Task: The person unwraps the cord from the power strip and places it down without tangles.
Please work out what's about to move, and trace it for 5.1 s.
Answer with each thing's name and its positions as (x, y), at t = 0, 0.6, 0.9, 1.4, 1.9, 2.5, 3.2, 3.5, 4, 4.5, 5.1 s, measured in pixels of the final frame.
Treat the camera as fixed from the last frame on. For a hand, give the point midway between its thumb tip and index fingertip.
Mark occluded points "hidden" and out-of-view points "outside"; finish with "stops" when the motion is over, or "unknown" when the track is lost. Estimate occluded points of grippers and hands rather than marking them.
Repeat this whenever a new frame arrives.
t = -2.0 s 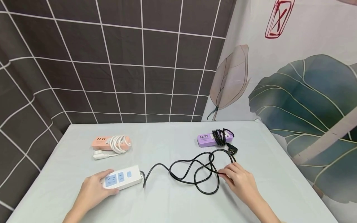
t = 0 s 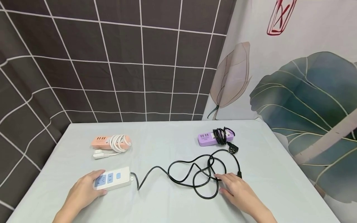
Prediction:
left hand: (106, 182) (112, 178) (115, 174) (116, 171) (114, 164) (108, 149) (105, 140) (105, 138) (103, 142) (106, 142) (108, 142)
right hand: (221, 183) (224, 181) (222, 178) (220, 168) (201, 157) (171, 136) (147, 124) (142, 121) (138, 124) (136, 129) (137, 133)

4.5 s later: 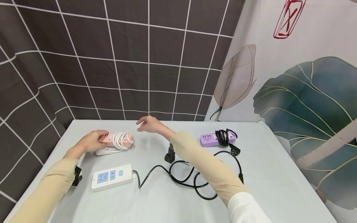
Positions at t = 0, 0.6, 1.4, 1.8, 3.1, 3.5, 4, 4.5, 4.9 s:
right hand: (139, 128) (140, 132) (131, 139) (119, 150) (119, 158) (119, 159) (121, 157) (132, 151) (131, 143)

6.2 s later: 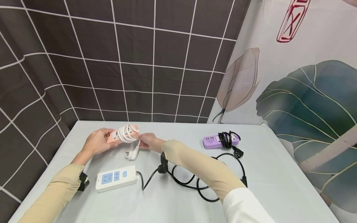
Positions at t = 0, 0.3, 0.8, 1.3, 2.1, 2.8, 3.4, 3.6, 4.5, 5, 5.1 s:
right hand: (139, 138) (143, 136) (144, 134) (146, 130) (146, 127) (145, 131) (146, 137) (148, 139) (153, 144) (157, 144) (158, 144)

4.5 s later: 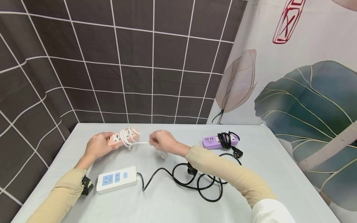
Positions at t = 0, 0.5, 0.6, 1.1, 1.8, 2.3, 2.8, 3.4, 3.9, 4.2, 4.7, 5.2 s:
pink power strip with white cord: (121, 138) (120, 138) (120, 138) (121, 138) (123, 139) (124, 141) stops
right hand: (153, 144) (157, 145) (158, 144) (161, 142) (163, 135) (165, 132) (166, 129) (165, 124) (164, 119) (162, 117) (159, 112) (159, 112)

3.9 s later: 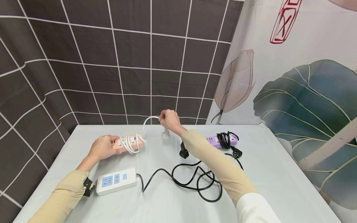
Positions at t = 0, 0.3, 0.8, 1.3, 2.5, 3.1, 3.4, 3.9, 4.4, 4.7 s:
pink power strip with white cord: (125, 144) (125, 145) (125, 144) (124, 145) (121, 143) (119, 142) stops
left hand: (121, 145) (121, 145) (120, 146) (120, 146) (117, 145) (116, 144) stops
right hand: (163, 120) (161, 118) (158, 113) (157, 113) (160, 124) (163, 134) (166, 138) (168, 143) (171, 143) (171, 144)

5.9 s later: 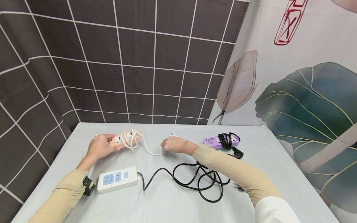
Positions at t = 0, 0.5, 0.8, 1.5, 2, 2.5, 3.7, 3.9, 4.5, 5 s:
right hand: (168, 152) (162, 147) (155, 138) (141, 136) (136, 141) (139, 142) (154, 141) (155, 138) (155, 133) (157, 129)

